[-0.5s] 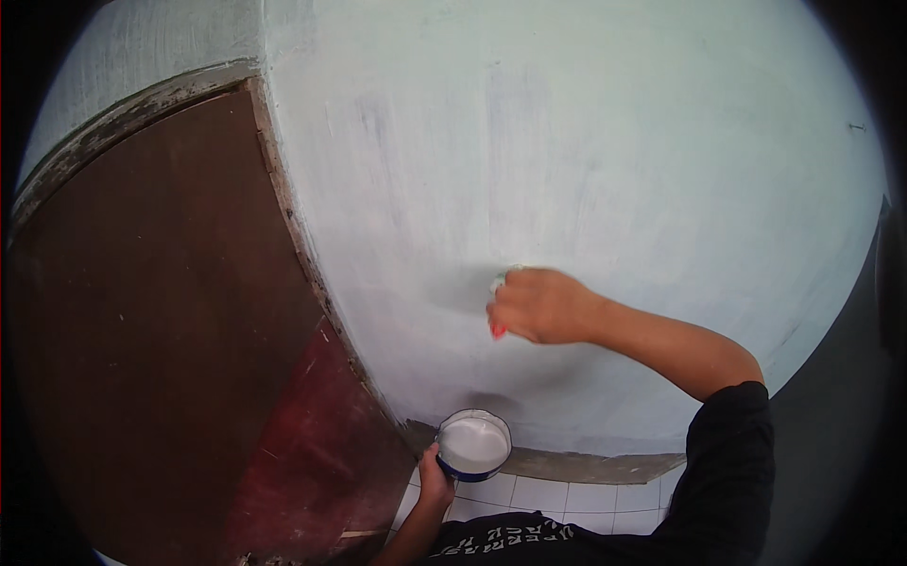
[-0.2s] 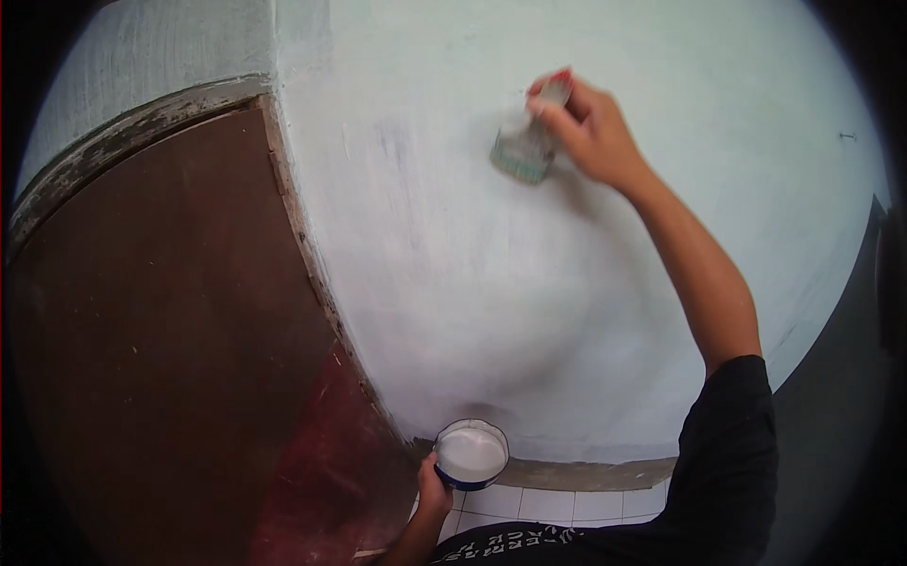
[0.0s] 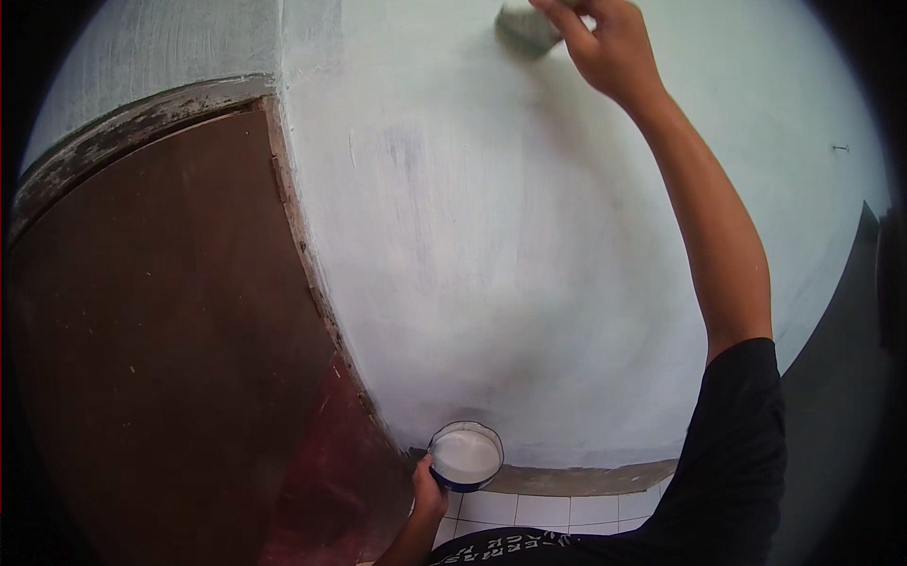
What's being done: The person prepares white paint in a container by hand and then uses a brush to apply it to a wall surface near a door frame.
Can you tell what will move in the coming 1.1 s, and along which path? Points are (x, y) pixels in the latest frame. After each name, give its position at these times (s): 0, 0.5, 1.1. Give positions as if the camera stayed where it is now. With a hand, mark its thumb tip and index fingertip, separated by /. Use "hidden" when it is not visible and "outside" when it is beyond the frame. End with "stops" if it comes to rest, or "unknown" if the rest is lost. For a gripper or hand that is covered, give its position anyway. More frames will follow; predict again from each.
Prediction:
paintbrush with red-tipped handle: (541, 20) (479, 291) (540, 401)
right hand: (539, 1)/(545, 4) (490, 314)/(482, 304) (574, 393)/(575, 385)

